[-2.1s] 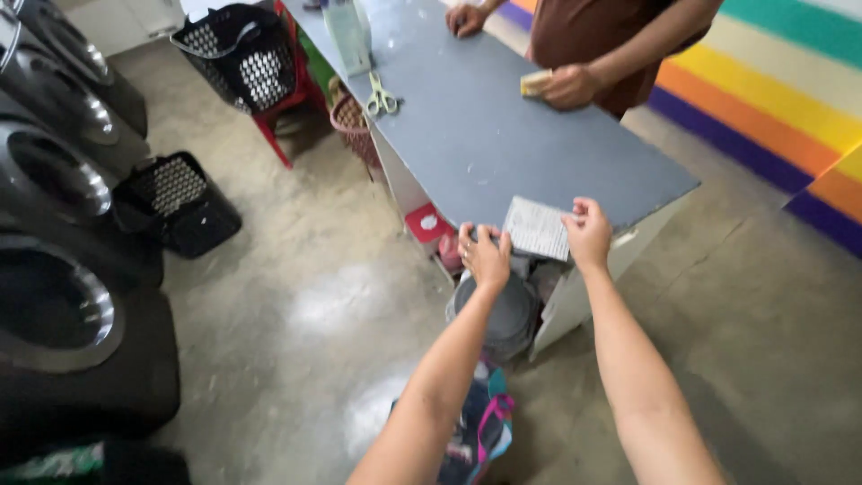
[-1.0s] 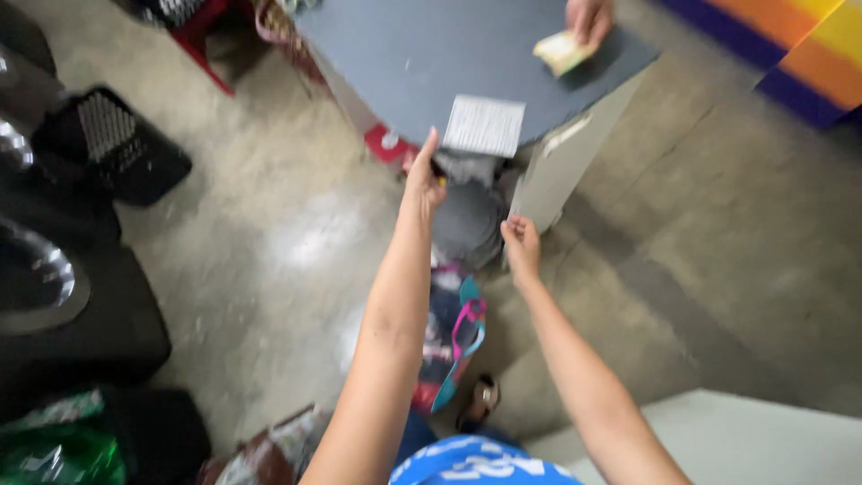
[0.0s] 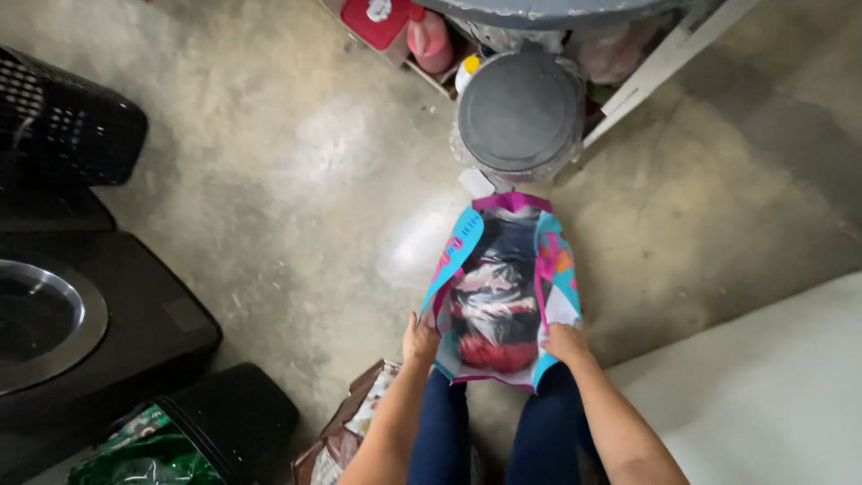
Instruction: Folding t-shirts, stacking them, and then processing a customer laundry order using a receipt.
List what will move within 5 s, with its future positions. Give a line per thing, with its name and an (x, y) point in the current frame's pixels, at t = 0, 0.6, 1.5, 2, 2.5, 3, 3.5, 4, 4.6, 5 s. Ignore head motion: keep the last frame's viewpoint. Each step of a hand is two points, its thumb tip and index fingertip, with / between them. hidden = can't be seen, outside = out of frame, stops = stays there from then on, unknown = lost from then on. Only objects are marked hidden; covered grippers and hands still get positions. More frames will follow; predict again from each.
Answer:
turquoise and pink tote bag of laundry: (500, 294) (547, 318) (823, 230) outside (795, 32) (783, 55) stops
folded yellow banknotes: outside outside outside outside outside outside outside outside outside (382, 36)
left hand: (434, 333)/(432, 314) (530, 327)/(501, 332) outside outside outside outside outside (488, 4)/(444, 17) outside (332, 70)/(326, 57)
right hand: (546, 346)/(551, 336) (615, 337)/(613, 365) outside outside outside unknown

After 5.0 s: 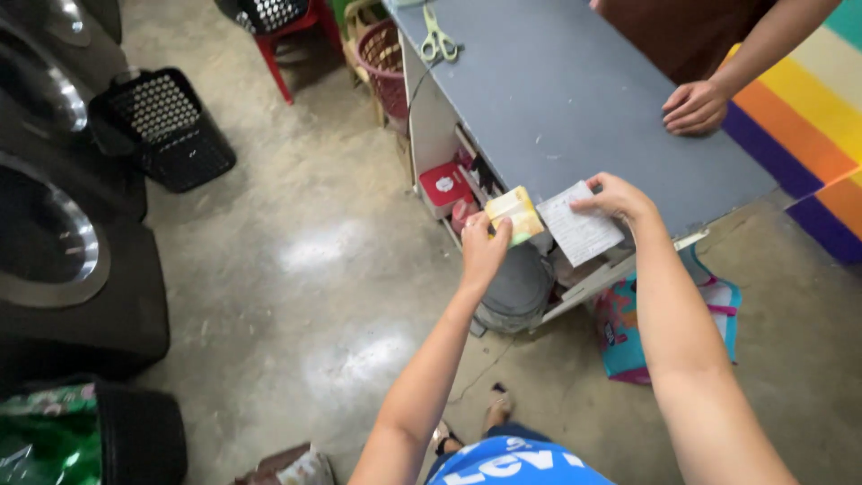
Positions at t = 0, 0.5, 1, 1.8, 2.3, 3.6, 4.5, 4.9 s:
white paper receipt: (579, 224) (576, 209) (494, 183) (322, 137) (317, 95) (315, 37) (328, 37) (331, 38)
folded yellow banknotes: (513, 216) (525, 192) (459, 171) (342, 181) (347, 136) (342, 77) (357, 79) (362, 79)
left hand: (508, 219)/(499, 214) (522, 195)/(525, 196) (447, 174)/(458, 171) (321, 184)/(325, 179) (330, 137)/(330, 133) (331, 76)/(330, 67) (346, 79)/(345, 74) (349, 81)/(348, 76)
right hand: (573, 206)/(583, 190) (566, 190)/(568, 178) (496, 164)/(498, 155) (328, 122)/(332, 114) (334, 101)/(333, 78) (326, 39)/(319, 14) (338, 44)/(334, 21) (338, 46)/(333, 21)

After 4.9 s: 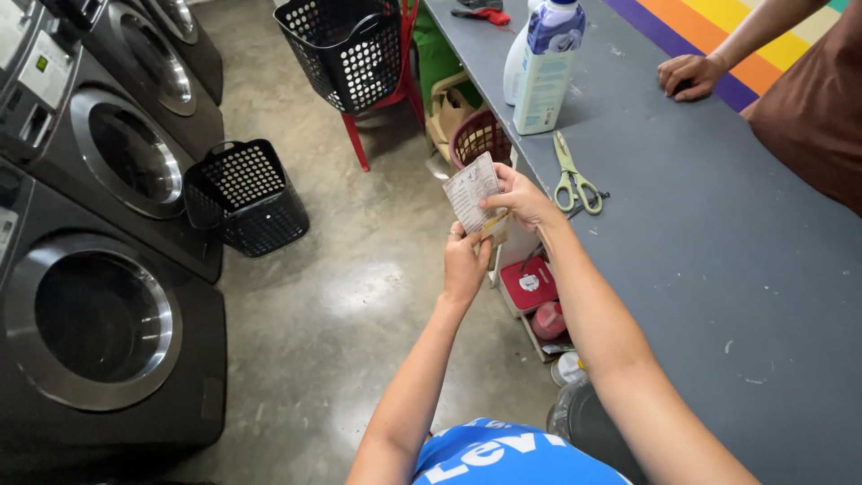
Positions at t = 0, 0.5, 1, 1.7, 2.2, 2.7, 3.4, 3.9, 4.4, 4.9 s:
white paper receipt: (473, 193) (473, 198) (480, 206) (492, 213) (570, 242) (591, 258) (478, 232) (456, 219) (465, 210) (480, 223)
folded yellow banknotes: (494, 225) (497, 231) (500, 238) (514, 246) (576, 284) (587, 297) (495, 269) (474, 255) (477, 250) (499, 263)
left hand: (487, 240)/(486, 233) (491, 245)/(491, 238) (494, 252)/(494, 243) (505, 263)/(504, 255) (560, 293)/(563, 283) (572, 311)/(576, 299) (488, 285)/(485, 276) (470, 273)/(467, 262) (473, 267)/(472, 259) (488, 277)/(487, 267)
right hand: (481, 205)/(475, 170) (482, 207)/(473, 175) (491, 214)/(481, 184) (510, 224)/(502, 201) (820, 359)/(823, 349) outside (501, 240)/(487, 225) (469, 224)/(459, 217) (480, 213)/(470, 204) (495, 243)/(488, 213)

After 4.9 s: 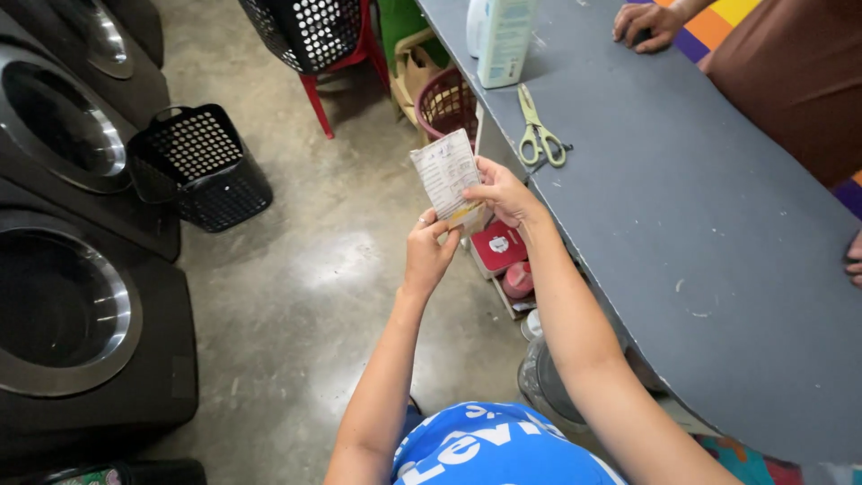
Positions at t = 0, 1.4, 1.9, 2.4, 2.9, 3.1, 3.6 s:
white paper receipt: (447, 174) (364, 105) (336, 13) outside outside outside outside
folded yellow banknotes: (467, 214) (372, 142) (347, 49) outside outside outside outside
left hand: (457, 229)/(456, 219) (360, 153)/(362, 144) (340, 60)/(340, 56) outside outside outside outside
right hand: (463, 194)/(455, 163) (368, 122)/(367, 98) (340, 27)/(337, 8) outside outside outside outside

